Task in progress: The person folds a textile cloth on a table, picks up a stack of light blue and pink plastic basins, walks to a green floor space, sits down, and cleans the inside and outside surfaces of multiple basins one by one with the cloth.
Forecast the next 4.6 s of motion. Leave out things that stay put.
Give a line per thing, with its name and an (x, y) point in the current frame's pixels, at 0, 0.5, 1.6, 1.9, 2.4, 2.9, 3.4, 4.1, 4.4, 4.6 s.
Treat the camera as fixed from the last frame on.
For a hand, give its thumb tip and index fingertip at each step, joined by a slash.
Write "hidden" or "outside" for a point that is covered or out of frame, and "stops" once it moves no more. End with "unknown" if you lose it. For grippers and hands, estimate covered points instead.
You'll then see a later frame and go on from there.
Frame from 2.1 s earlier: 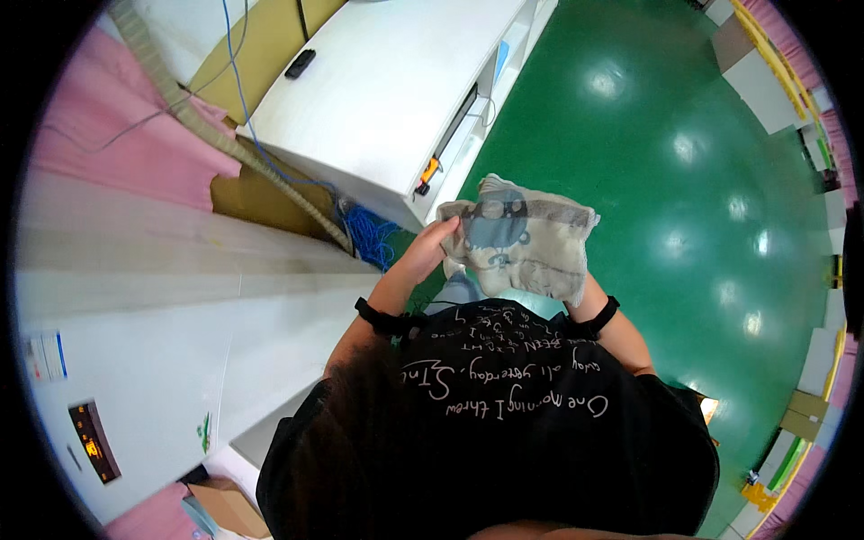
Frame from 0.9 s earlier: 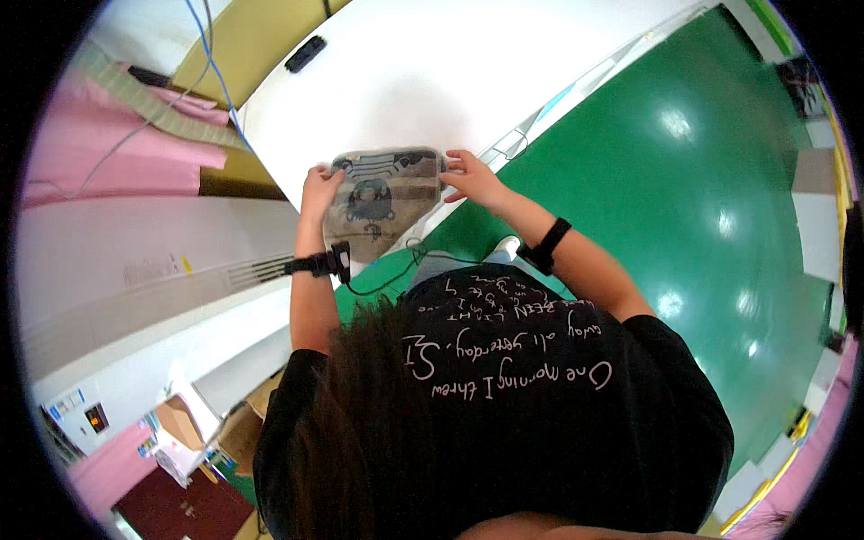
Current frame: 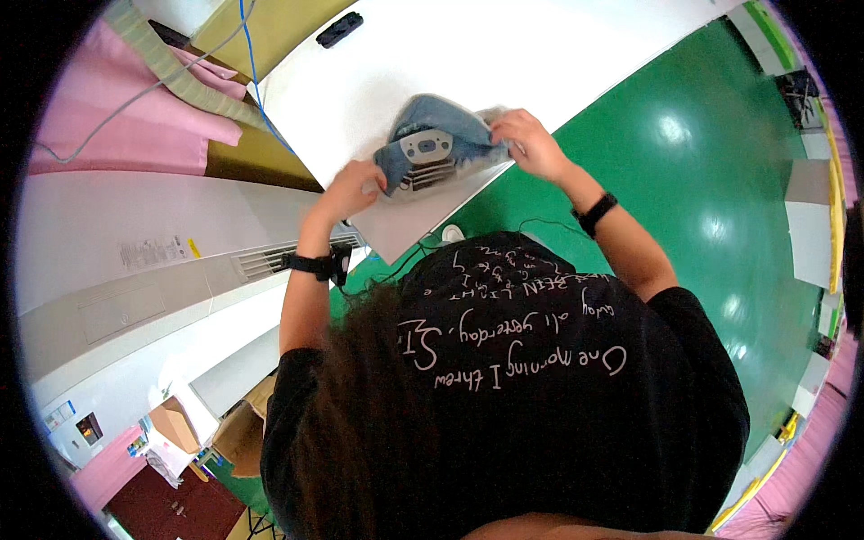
blue bear-print cloth: (435, 146) (450, 135) (465, 138) (469, 135) (460, 137) (461, 145) (449, 164) outside (430, 105) (434, 115)
left hand: (371, 188)/(381, 179) (439, 165)/(442, 134) (439, 161)/(439, 132) (421, 139)/(413, 131) (413, 164)/(405, 158) (426, 187)/(427, 184) (413, 130)/(407, 130) outside (382, 193)/(383, 164) (392, 233)/(399, 208)
right hand: (512, 142)/(497, 133) (495, 150)/(491, 115) (504, 111)/(490, 81) (516, 66)/(519, 48) (498, 142)/(502, 127) (503, 110)/(513, 97) (472, 86)/(483, 82) outside (543, 162)/(541, 149) (529, 204)/(529, 196)

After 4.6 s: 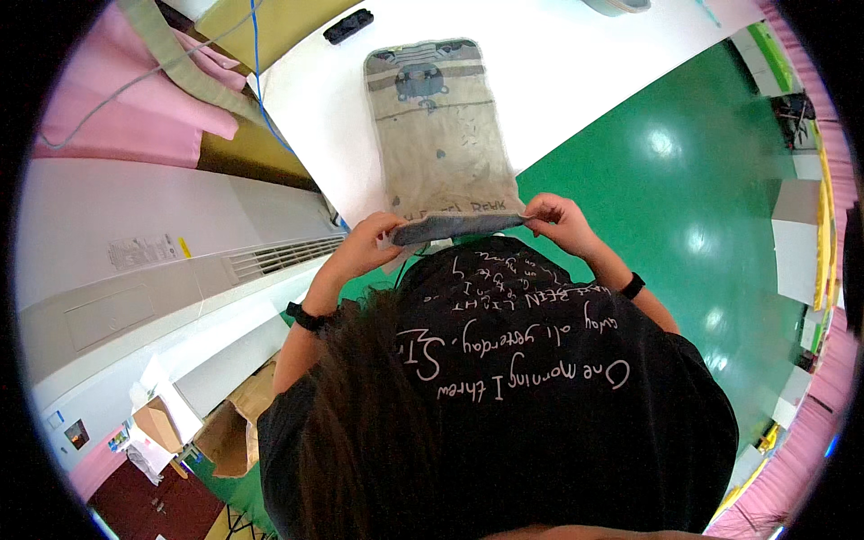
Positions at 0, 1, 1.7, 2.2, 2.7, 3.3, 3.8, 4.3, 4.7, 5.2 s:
blue bear-print cloth: (440, 140) (414, 139) (416, 129) (402, 136) (425, 168) (416, 167) (408, 167) (395, 170) (375, 205) (388, 196)
left hand: (401, 250)/(407, 227) (341, 111)/(329, 98) (416, 188)/(415, 158) (378, 201)/(380, 191) (375, 188)/(379, 183) (417, 190)/(413, 163) (396, 194)/(393, 175) (407, 186)/(417, 162) (393, 210)/(396, 185) (411, 196)/(410, 170)
right hand: (528, 223)/(528, 216) (458, 89)/(471, 72) (459, 186)/(448, 158) (473, 184)/(465, 176) (485, 163)/(480, 156) unknown

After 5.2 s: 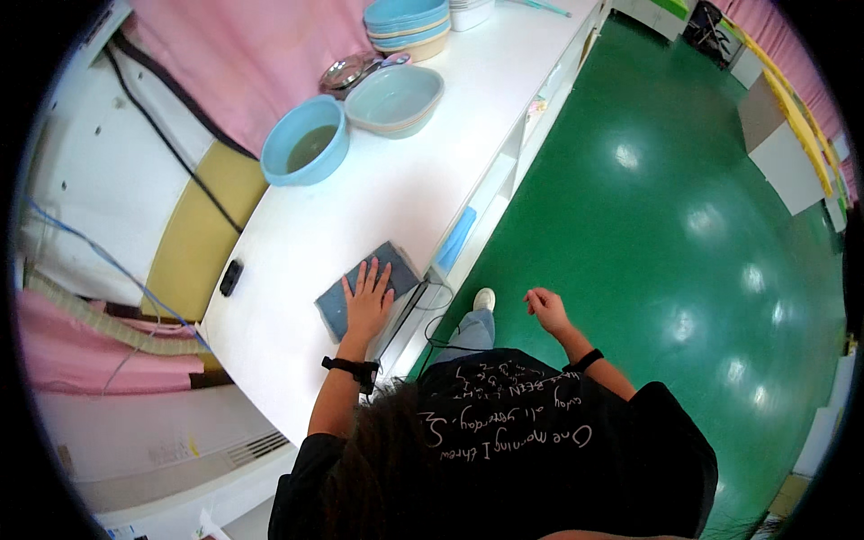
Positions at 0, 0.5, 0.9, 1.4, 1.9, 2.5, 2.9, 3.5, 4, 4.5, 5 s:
blue bear-print cloth: (367, 290) (355, 231) (346, 176) (229, 49) (229, 54) (205, 72) (210, 62) (173, 142) (111, 288) (213, 468) outside
light blue plastic basin: (394, 100) (394, 100) (394, 100) (394, 100) (394, 100) (204, 68) (205, 69) (146, 210) (124, 329) (215, 466) outside
stack of pink plastic basins: (398, 119) hidden hidden hidden hidden hidden hidden hidden hidden hidden outside
right hand: (529, 292)/(526, 301) (518, 284)/(517, 292) (437, 177)/(439, 183) (226, 55)/(233, 28) (226, 65)/(239, 35) (201, 97)/(208, 65) (206, 90)/(210, 59) (175, 158)/(175, 147) (109, 297)/(116, 286) (211, 472)/(217, 466) outside

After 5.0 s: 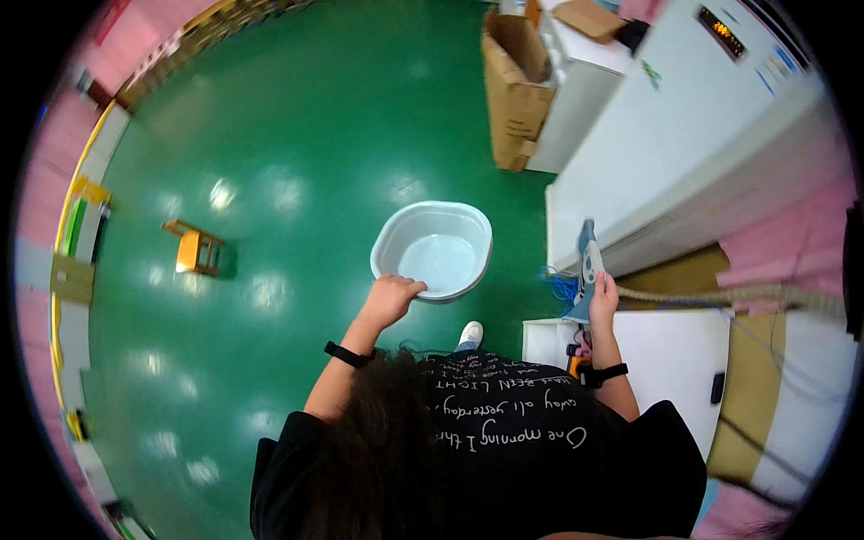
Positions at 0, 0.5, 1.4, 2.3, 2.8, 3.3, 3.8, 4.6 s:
blue bear-print cloth: (586, 270) (472, 239) (684, 141) (504, 21) (554, 32) outside (435, 15) outside
light blue plastic basin: (431, 250) (330, 230) (585, 77) (378, 13) outside outside (392, 3) outside
stack of pink plastic basins: (435, 266) (342, 243) (580, 104) (384, 35) (435, 1) outside (396, 3) outside
small yellow wooden chair: (194, 250) (194, 250) (194, 250) (194, 250) (194, 250) (194, 250) outside outside
left hand: (411, 294)/(420, 289) (335, 269)/(337, 262) (582, 118)/(577, 111) (381, 40)/(381, 38) (430, 11)/(429, 7) outside (399, 2)/(397, 4) outside
right hand: (600, 273)/(593, 272) (487, 227)/(482, 230) (695, 130)/(687, 133) (520, 8)/(518, 7) (539, 11)/(547, 22) outside (422, 8)/(428, 12) outside

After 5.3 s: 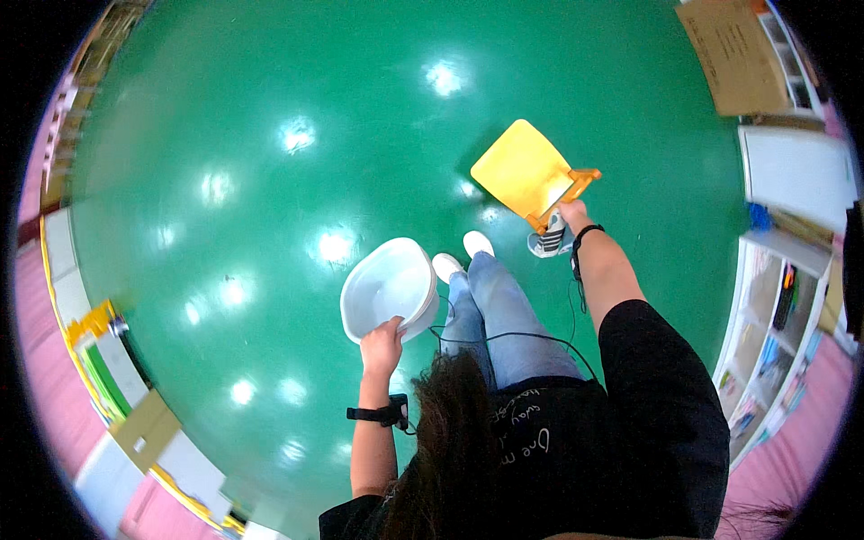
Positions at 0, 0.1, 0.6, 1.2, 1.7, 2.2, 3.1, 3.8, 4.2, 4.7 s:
blue bear-print cloth: (549, 238) (568, 249) (579, 348) (579, 313) (625, 137) (732, 10) outside outside hidden hidden
light blue plastic basin: (387, 290) (387, 290) (294, 249) (366, 106) (345, 60) (334, 61) (362, 43) (388, 79) (369, 63) outside
small yellow wooden chair: (532, 175) (557, 181) (587, 231) (396, 357) stops
left hand: (403, 330)/(399, 321) (402, 333)/(398, 323) (306, 318)/(302, 300) (338, 171)/(350, 156) (326, 119)/(330, 100) (326, 114)/(327, 94) (380, 79)/(384, 79) (416, 144)/(403, 128) (385, 82)/(385, 87) outside
right hand: (555, 201)/(562, 204) (578, 212)/(585, 217) (601, 304)/(599, 310) (610, 291)/(606, 305) (661, 95)/(649, 124) unknown

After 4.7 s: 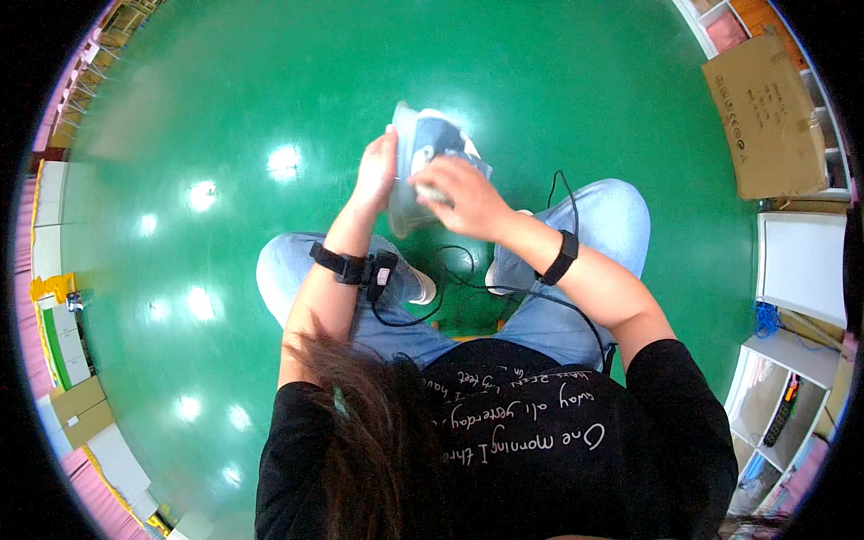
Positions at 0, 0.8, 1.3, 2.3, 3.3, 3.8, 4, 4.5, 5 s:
blue bear-print cloth: (445, 155) (475, 139) (454, 135) (448, 153) (462, 154) (416, 193) (419, 190) (457, 176) (455, 149)
light blue plastic basin: (416, 167) (437, 172) (413, 154) (403, 173) (412, 182) (395, 178) (381, 166) (377, 138) (427, 191)
left hand: (391, 128)/(411, 140) (419, 131)/(436, 148) (384, 113)/(406, 126) (384, 127)/(399, 148) (394, 133)/(417, 150) (362, 137)/(386, 143) (334, 131)/(358, 130) (314, 121)/(338, 109) (412, 138)/(436, 148)
right hand: (426, 203)/(415, 180) (462, 123)/(457, 112) (447, 147)/(434, 134) (444, 156)/(431, 146) (459, 143)/(453, 133) (410, 237)/(396, 235) (413, 238)/(395, 237) (467, 138)/(465, 129) (438, 160)/(429, 150)

